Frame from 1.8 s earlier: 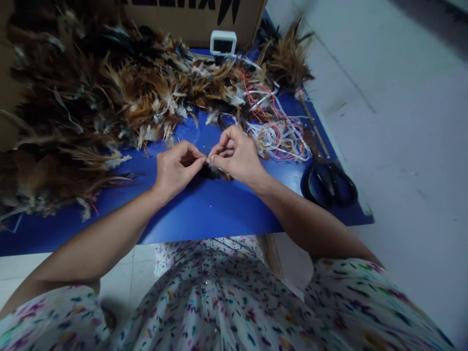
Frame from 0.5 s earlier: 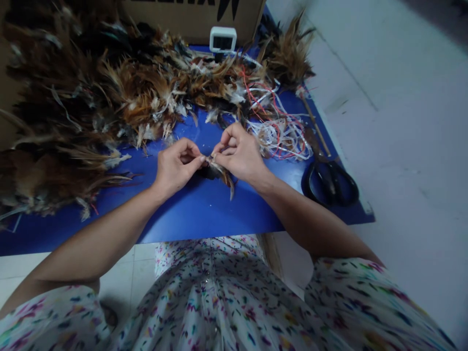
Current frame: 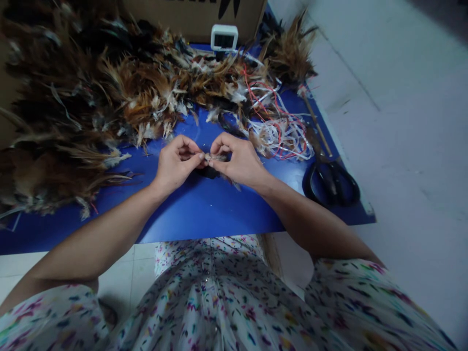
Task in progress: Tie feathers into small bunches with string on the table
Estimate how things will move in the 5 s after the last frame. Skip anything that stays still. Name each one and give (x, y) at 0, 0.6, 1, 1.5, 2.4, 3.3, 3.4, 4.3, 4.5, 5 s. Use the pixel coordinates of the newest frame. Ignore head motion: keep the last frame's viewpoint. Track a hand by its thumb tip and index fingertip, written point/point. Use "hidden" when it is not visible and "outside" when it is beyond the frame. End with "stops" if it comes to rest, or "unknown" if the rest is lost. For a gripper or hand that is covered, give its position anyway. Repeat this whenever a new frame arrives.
small bunch of brown feathers: (216, 164) (211, 159) (210, 158) (210, 154) (215, 169) (218, 169) (218, 168) (215, 164) (216, 163) (211, 150)
left hand: (210, 155)/(195, 151) (210, 153)/(195, 147) (210, 154)/(195, 149) (210, 155)/(197, 148) (211, 160)/(197, 146) (213, 163)/(200, 148) (213, 162)/(201, 149) (215, 156)/(204, 156) (214, 155)/(204, 157) (211, 150)/(198, 154)
right hand: (210, 161)/(213, 156) (212, 155)/(207, 159) (211, 153)/(210, 159) (211, 155)/(210, 163) (210, 160)/(210, 158) (209, 163)/(212, 156) (209, 162)/(213, 154) (205, 158)/(216, 146) (205, 155)/(215, 147) (211, 152)/(211, 156)

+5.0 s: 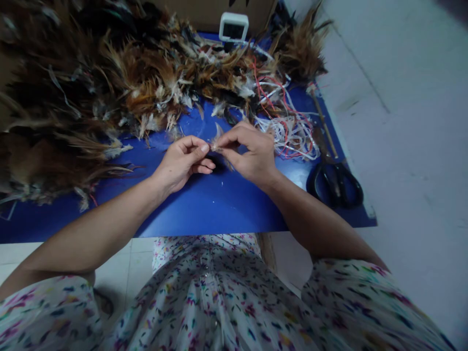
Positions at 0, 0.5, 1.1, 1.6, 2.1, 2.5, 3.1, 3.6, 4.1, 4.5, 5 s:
left hand: (217, 144)/(203, 148) (214, 140)/(201, 144) (212, 139)/(199, 144) (211, 140)/(199, 144) (216, 145)/(204, 147) (219, 149)/(206, 148) (222, 156)/(206, 149) (225, 157)/(211, 152) (225, 160)/(213, 155) (223, 159)/(215, 156) (221, 155)/(213, 153)
right hand: (217, 147)/(217, 151) (214, 149)/(213, 152) (209, 146)/(215, 143) (211, 143)/(221, 137) (212, 148)/(225, 134) (212, 148)/(231, 134) (215, 146)/(236, 133) (211, 147)/(236, 133) (212, 149)/(235, 139) (212, 151)/(226, 145) (214, 141)/(227, 131)

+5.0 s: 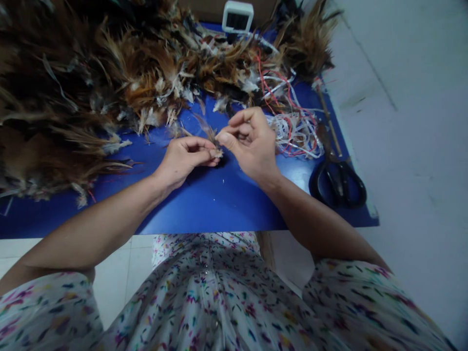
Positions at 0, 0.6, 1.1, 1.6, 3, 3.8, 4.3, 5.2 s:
right hand: (215, 137)/(229, 126) (213, 154)/(216, 139) (218, 151)/(209, 147) (219, 151)/(217, 152) (218, 150)/(218, 149) (216, 151)/(217, 151) (216, 148)/(220, 146) (213, 144)/(222, 139)

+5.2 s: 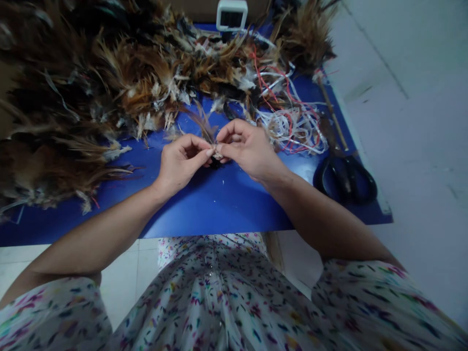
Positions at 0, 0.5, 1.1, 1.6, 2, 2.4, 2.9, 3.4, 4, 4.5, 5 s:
left hand: (220, 152)/(210, 151) (219, 152)/(209, 151) (219, 152)/(210, 152) (220, 151)/(208, 151) (218, 151)/(208, 152) (217, 149)/(206, 150) (215, 149)/(204, 151) (214, 151)/(201, 150) (209, 151)/(199, 150) (213, 153)/(201, 152) (208, 150)/(202, 152)
right hand: (210, 146)/(219, 140) (208, 145)/(218, 144) (208, 150)/(215, 147) (211, 153)/(215, 151) (213, 153)/(213, 154) (216, 154)/(210, 157) (216, 156)/(208, 157) (216, 159)/(203, 158) (210, 154)/(204, 153) (208, 151)/(211, 148) (204, 148)/(215, 143)

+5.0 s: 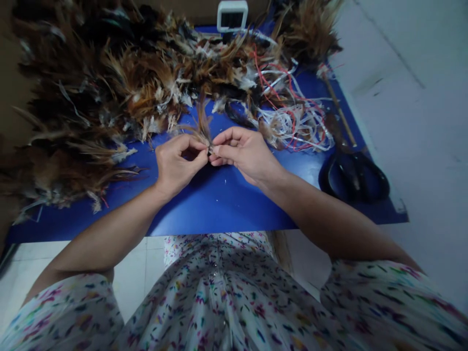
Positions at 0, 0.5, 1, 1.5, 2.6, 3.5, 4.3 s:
small bunch of brown feathers: (205, 137) (205, 135) (206, 134) (210, 136) (213, 141) (213, 148) (215, 154)

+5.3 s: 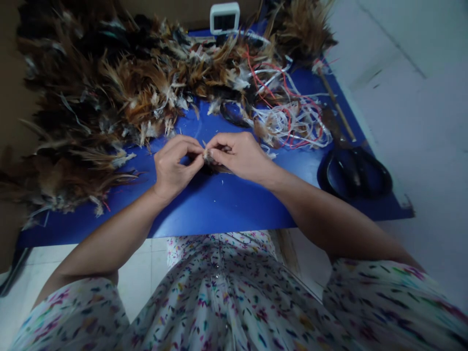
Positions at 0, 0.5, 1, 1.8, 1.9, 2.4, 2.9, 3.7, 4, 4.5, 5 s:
small bunch of brown feathers: (210, 158) (209, 156) (212, 156) (211, 149) (211, 148) (211, 146) (210, 143) (211, 145) (199, 129) (141, 110) (0, 180)
left hand: (206, 152)/(202, 155) (210, 150)/(201, 150) (209, 151)/(199, 151) (206, 148)/(194, 148) (206, 148)/(194, 148) (205, 147)/(191, 147) (203, 146)/(190, 147) (211, 152)/(201, 143) (188, 127)/(183, 134) (134, 124)/(127, 129) (17, 192)/(5, 199)
right hand: (210, 153)/(206, 157) (210, 151)/(213, 155) (215, 147)/(215, 153) (219, 141)/(216, 147) (219, 140)/(216, 146) (218, 138)/(217, 143) (219, 136)/(217, 139) (215, 140)/(215, 142) (221, 122)/(222, 127) (222, 125)/(224, 126) (217, 135)/(217, 138)

